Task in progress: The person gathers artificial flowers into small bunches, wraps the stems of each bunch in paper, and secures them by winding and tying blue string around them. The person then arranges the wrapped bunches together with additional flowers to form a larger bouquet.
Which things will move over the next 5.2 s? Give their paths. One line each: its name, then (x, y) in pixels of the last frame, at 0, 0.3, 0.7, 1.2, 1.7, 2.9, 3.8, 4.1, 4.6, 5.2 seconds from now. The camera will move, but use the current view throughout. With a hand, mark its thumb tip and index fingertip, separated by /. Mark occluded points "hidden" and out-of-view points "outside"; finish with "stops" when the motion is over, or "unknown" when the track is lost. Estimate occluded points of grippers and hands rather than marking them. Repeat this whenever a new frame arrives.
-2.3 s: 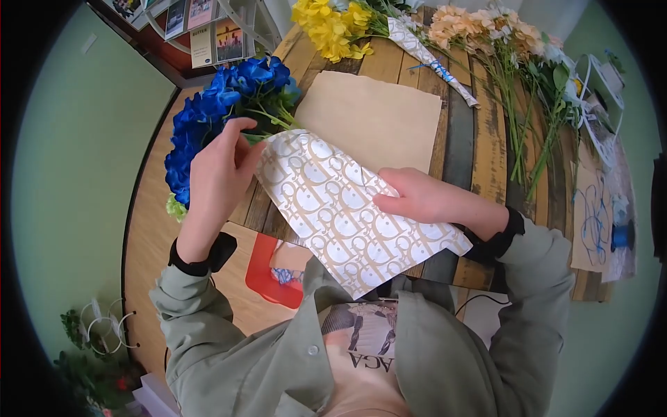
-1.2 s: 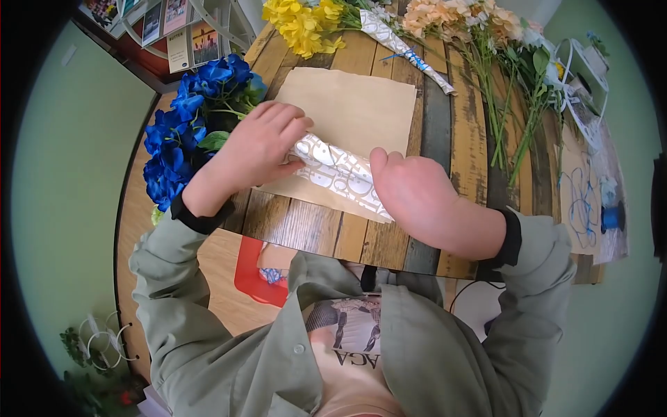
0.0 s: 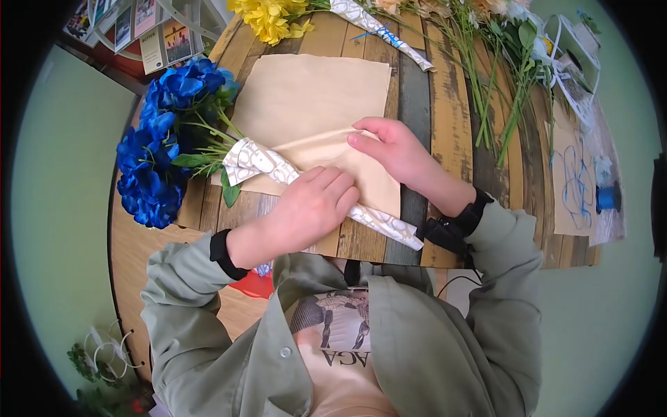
blue artificial flower bunch: (177, 136) (184, 132) (165, 141) (159, 134) (165, 131) (161, 128) (166, 111) (180, 137) (191, 139) (188, 136)
white and gold patterned wrapping paper: (302, 172) (305, 170) (291, 172) (314, 177) (326, 165) (312, 181) (320, 177) (334, 173) (344, 169) (340, 166)
left hand: (340, 210)/(344, 198) (341, 216)/(345, 203) (338, 224)/(355, 205) (236, 163)/(247, 130) (245, 143)/(247, 132) (254, 139)/(261, 135) (243, 127)/(242, 123) (321, 207)/(327, 198) (349, 209)/(356, 195) (340, 202)/(364, 182)
right hand: (349, 138)/(348, 133) (351, 136)/(352, 137) (341, 158)/(345, 149) (352, 137)/(347, 136) (373, 108)/(363, 111) (372, 226)/(367, 199) (385, 212)/(373, 193) (385, 213)/(372, 194) (393, 159)/(399, 161) (393, 163)/(400, 157)

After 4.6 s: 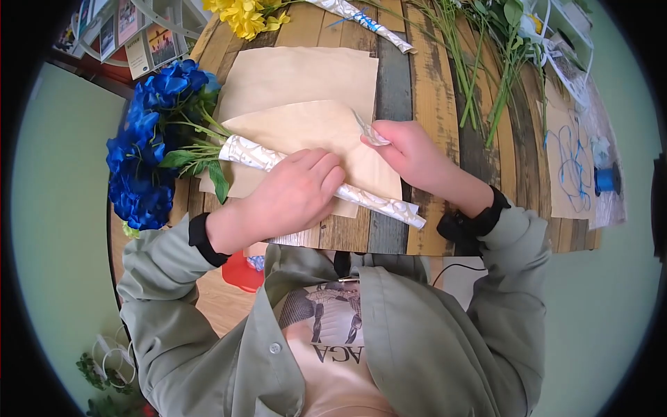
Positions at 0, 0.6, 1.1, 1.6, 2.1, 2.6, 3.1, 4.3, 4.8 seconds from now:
blue artificial flower bunch: (165, 138) (162, 135) (155, 137) (154, 136) (153, 126) (156, 140) stops
white and gold patterned wrapping paper: (318, 156) (314, 153) (309, 195) (305, 189) (304, 190) (313, 165) (314, 180) (312, 158) (328, 166)
left hand: (326, 197)/(331, 182) (316, 191)/(339, 168) (268, 174)/(268, 161) (255, 180)/(258, 174) (243, 173)/(245, 147) (300, 175)/(295, 151) (313, 182)/(316, 176) (314, 162)/(329, 127) (322, 172)/(319, 164)
right hand: (369, 142)/(376, 145) (369, 146)/(377, 140) (360, 218)/(349, 198) (350, 198)/(358, 179) (353, 197)/(360, 181) (370, 181)/(369, 179) (341, 164)/(346, 180) (350, 155)/(356, 150) (356, 154)/(357, 164)

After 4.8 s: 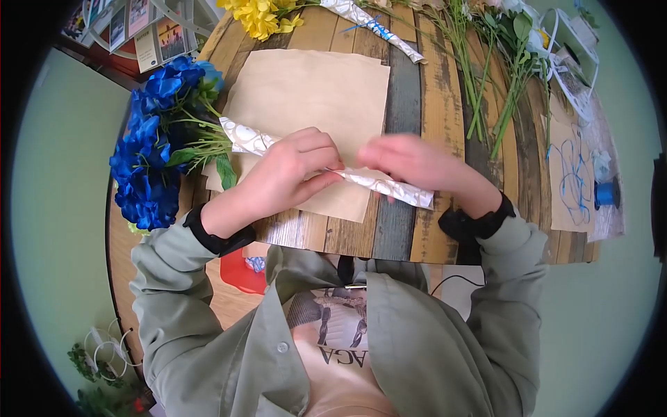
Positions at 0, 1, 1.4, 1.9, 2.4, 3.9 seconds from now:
blue artificial flower bunch: (167, 138) (160, 133) (158, 136) (164, 129) (167, 111) (170, 132)
white and gold patterned wrapping paper: (339, 172) (279, 148) (269, 143) (311, 156) (327, 154) (346, 172)
left hand: (333, 178)/(331, 170) (346, 178)/(346, 167) (339, 179)/(344, 159) (264, 140)/(271, 126) (313, 149)/(319, 116) (359, 176)/(375, 142)
right hand: (367, 161)/(366, 171) (367, 185)/(375, 178) (369, 182)/(379, 177) (362, 182)/(381, 177) (366, 179)/(383, 175) (370, 150)/(379, 162)

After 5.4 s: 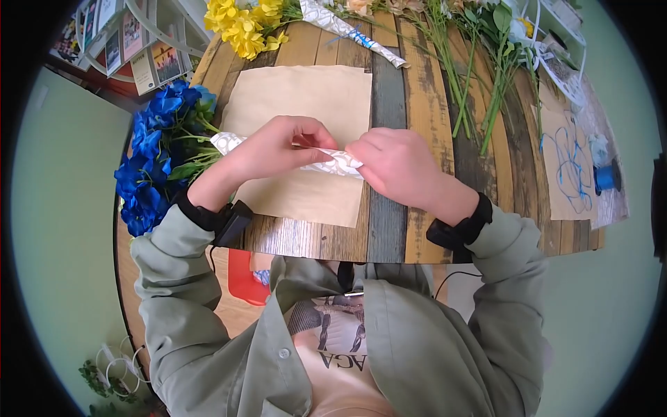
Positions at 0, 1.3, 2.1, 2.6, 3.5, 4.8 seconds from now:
blue artificial flower bunch: (165, 149) (165, 149) (160, 158) (171, 155) (160, 152) (173, 138)
white and gold patterned wrapping paper: (331, 162) (337, 187) (321, 178) (346, 185) (324, 169) (348, 169)
left hand: (322, 159)/(329, 148) (336, 186)/(334, 174) (335, 192)/(342, 174) (336, 193)/(346, 175) (328, 177)/(335, 154) (343, 179)/(347, 168)
right hand: (358, 166)/(362, 158) (360, 194)/(362, 182) (367, 151)/(373, 168) (354, 177)/(349, 184) (356, 166)/(357, 164) (470, 121)/(469, 119)

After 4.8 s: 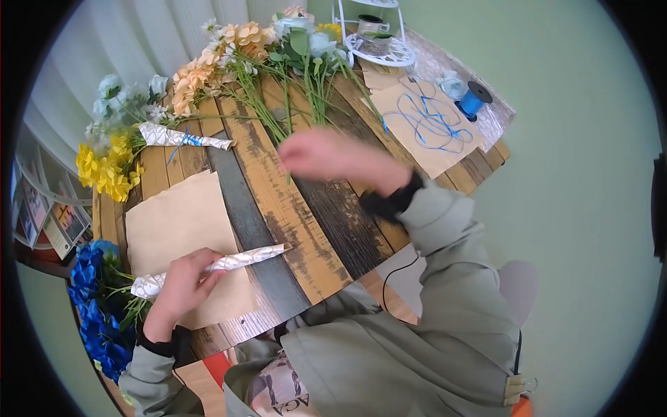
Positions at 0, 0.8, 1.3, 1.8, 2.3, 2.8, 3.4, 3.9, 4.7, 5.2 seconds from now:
blue artificial flower bunch: (104, 302) (101, 311) (105, 324) (103, 328) (101, 321) (101, 324) (102, 318) stops
white and gold patterned wrapping paper: (221, 264) (215, 269) (198, 262) (205, 274) (201, 266) (199, 275) (204, 272) (201, 273) (190, 269) (188, 265)
blue string: (427, 118) (413, 75) (207, 283) (186, 265) (204, 270) (204, 270) (212, 269) (214, 266) (210, 260) (200, 262)
left hand: (221, 273)/(220, 263) (222, 276)/(220, 265) (210, 277)/(209, 255) (206, 279)/(212, 274) (201, 268)/(208, 255) (210, 283)/(212, 270) (216, 275)/(220, 262) (215, 274)/(218, 259) (213, 244)/(206, 255) (190, 281)/(183, 277)
right hand: (286, 168)/(289, 164) (404, 52)/(407, 54) (243, 313)/(237, 312) (236, 224)/(236, 223) (233, 304)/(227, 300) (212, 247)/(210, 243) (221, 229)/(219, 230) (227, 267)/(228, 271) (226, 261)/(213, 251) (215, 259)/(203, 251)

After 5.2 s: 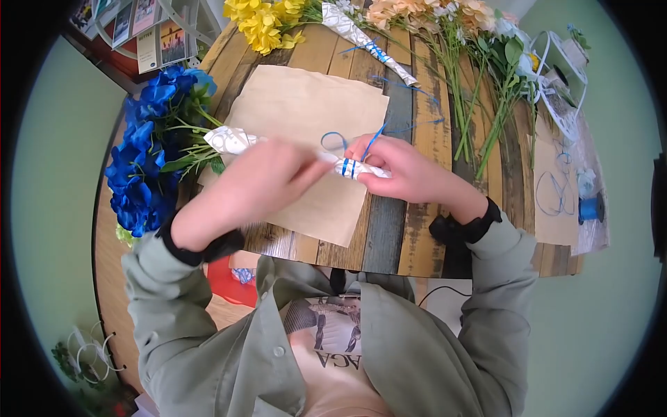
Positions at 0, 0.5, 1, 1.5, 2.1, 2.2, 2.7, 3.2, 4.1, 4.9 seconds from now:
blue artificial flower bunch: (159, 141) (157, 146) (156, 143) (143, 140) (145, 163) (144, 164) (147, 159) (129, 157) (136, 171) (141, 166)
white and gold patterned wrapping paper: (325, 160) (306, 154) (306, 159) (302, 170) (289, 163) (288, 165) (292, 163) (277, 175) (277, 166) (278, 165)
blue string: (349, 168) (343, 164) (340, 168) (338, 174) (329, 167) (328, 170) (324, 168) (308, 175) (309, 170) (311, 170)
left hand: (318, 177)/(307, 166) (332, 210)/(336, 207) (308, 204)/(301, 198) (341, 89)/(339, 73) (327, 186)/(340, 173) (324, 176)/(338, 170) (274, 202)/(274, 207) (308, 95)/(301, 92) (306, 185)/(318, 181) (278, 203)/(274, 198)
right hand: (362, 175)/(353, 158) (358, 176)/(350, 166) (354, 182)/(353, 168) (352, 189)/(345, 168) (341, 180)/(333, 167) (339, 184)/(329, 169) (343, 177)/(345, 165) (340, 191)/(336, 177) (329, 182)/(328, 170) (325, 180)/(333, 170)

